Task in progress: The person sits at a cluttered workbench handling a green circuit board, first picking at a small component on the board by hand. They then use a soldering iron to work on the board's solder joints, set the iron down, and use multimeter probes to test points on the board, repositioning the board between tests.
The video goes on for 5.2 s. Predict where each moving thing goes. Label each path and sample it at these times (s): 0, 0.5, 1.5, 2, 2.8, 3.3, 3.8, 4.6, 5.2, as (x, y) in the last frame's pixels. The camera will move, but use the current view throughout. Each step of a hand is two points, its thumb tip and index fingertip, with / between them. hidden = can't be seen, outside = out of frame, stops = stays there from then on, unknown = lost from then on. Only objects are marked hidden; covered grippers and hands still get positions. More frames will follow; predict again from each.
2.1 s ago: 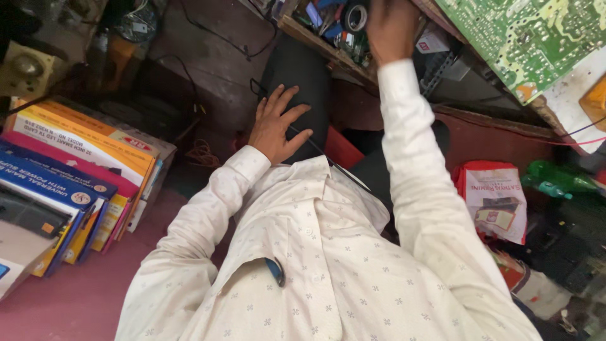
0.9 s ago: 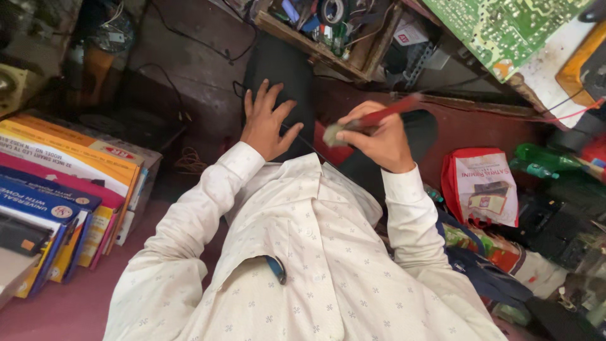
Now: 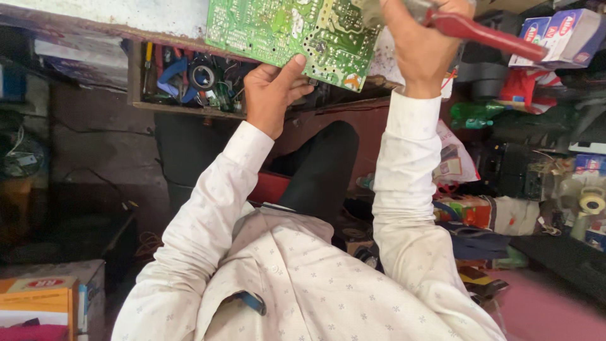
red-handled brush: (447, 22) (366, 38) (377, 22) (333, 59) (400, 6) (428, 51) (455, 95) hidden hidden
green circuit board: (294, 28) (288, 23) (290, 30) (290, 24) (290, 18) (284, 23) (285, 35) outside outside
black power cord with plug: hidden hidden hidden hidden hidden hidden hidden (229, 195) (223, 184)
left hand: (298, 60)/(299, 66) (297, 61)/(294, 70) (295, 63)/(290, 72) (293, 62)/(293, 65) (288, 58)/(289, 61) (285, 58)/(284, 63) (283, 56)/(281, 65) (220, 167)/(214, 153) (192, 181)/(174, 171)
right hand: outside/(416, 2) (349, 12)/(352, 4) (350, 28)/(350, 22) (341, 39)/(339, 22) outside unknown

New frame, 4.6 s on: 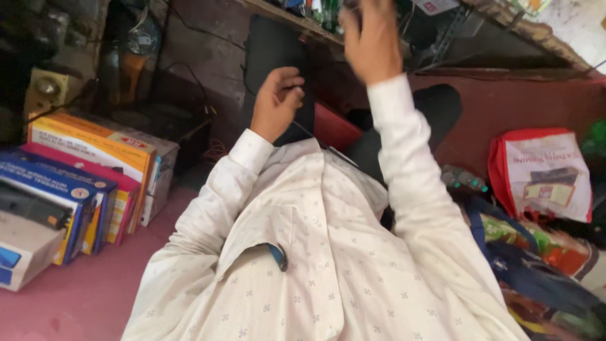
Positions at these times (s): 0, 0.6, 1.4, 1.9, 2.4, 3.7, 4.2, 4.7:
black power cord with plug: (298, 125) (295, 113) (236, 29) outside outside outside outside outside
left hand: (299, 94)/(298, 78) (268, 98)/(255, 84) (221, 42)/(225, 43) outside outside outside unknown

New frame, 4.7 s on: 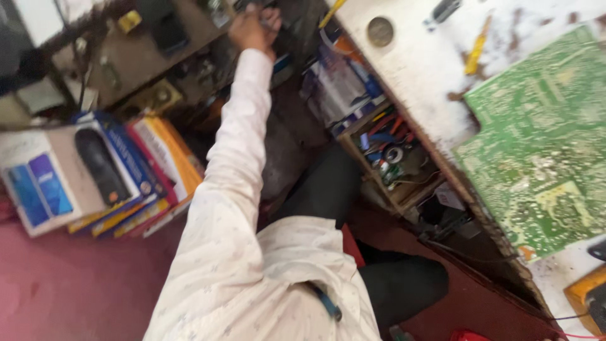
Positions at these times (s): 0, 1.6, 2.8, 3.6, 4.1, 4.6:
black multimeter probe: hidden hidden hidden hidden outside (432, 327)
left hand: outside (380, 171)/(385, 171) (338, 194)/(341, 191) (361, 239)/(366, 237) (391, 268)/(399, 265) (432, 314)/(458, 315)

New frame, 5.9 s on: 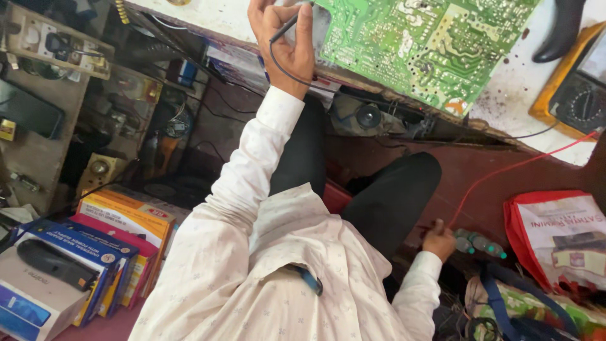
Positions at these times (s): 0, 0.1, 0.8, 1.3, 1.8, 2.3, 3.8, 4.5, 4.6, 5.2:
green circuit board: (421, 40) (422, 39) (422, 34) (402, 70) (399, 77) (401, 69) (396, 77) stops
black multimeter probe: (286, 27) (283, 23) (285, 21) (271, 33) (263, 38) (272, 32) (257, 34) stops
red multimeter probe: hidden hidden (561, 206) (556, 201) (504, 155) (525, 161) (480, 123) (486, 119) stops
left hand: (306, 10)/(299, 15) (304, 7)/(297, 9) (303, 6)/(297, 11) (290, 22)/(286, 21) (288, 25)/(282, 35) (293, 19)/(286, 16) (285, 22)/(277, 20) (287, 25)/(278, 28) (286, 25)/(278, 30) (286, 22)/(282, 20)
right hand: (442, 209)/(438, 217) (461, 212)/(455, 218) (569, 223)/(563, 216) (555, 217)/(553, 211) (497, 166)/(498, 157) (523, 172)/(533, 167) (442, 118)/(470, 110) (443, 116)/(480, 104) stops

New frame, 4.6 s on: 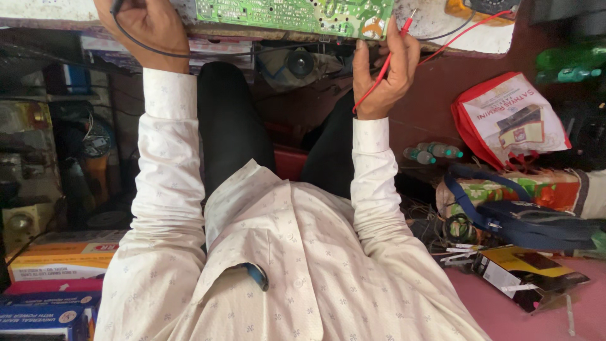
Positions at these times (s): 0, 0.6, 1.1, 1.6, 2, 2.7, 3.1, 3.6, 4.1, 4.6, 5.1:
green circuit board: (294, 14) (294, 11) (290, 11) (290, 8) (290, 9) (290, 15) (291, 17) (293, 17) (291, 15) (290, 13) outside
black multimeter probe: (116, 6) (117, 3) (115, 2) outside outside (111, 5) (113, 8) (114, 8) (115, 6) (117, 3) outside
red multimeter probe: (402, 34) (402, 32) (399, 34) (400, 31) (402, 32) (411, 61) (422, 43) (422, 41) (447, 41) (489, 62) outside
right hand: (360, 43)/(392, 19) (360, 43)/(392, 19) (358, 45)/(389, 20) (359, 41)/(389, 17) (361, 41)/(388, 18) (375, 65)/(392, 51) (384, 56)/(402, 36) (386, 56)/(401, 34) (442, 57)/(448, 48) (490, 78)/(498, 80) (474, 6)/(488, 5)

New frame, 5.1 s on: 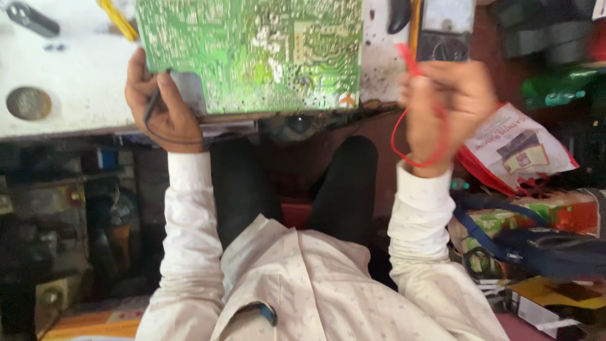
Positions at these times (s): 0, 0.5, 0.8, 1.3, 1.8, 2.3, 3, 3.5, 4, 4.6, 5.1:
green circuit board: (254, 47) (249, 25) (249, 26) (237, 26) (232, 28) (234, 27) (244, 24) (235, 25) (235, 31) stops
red multimeter probe: (410, 63) outside outside outside outside outside outside outside outside stops
left hand: (161, 75)/(158, 70) (160, 79)/(160, 79) (161, 79)/(160, 82) (156, 79)/(157, 88) stops
right hand: (424, 75)/(434, 74) (348, 4)/(359, 8) outside/(355, 2) outside/(355, 6) outside/(357, 9) outside/(357, 12) outside/(348, 0) outside outside outside/(355, 1) outside/(353, 1)

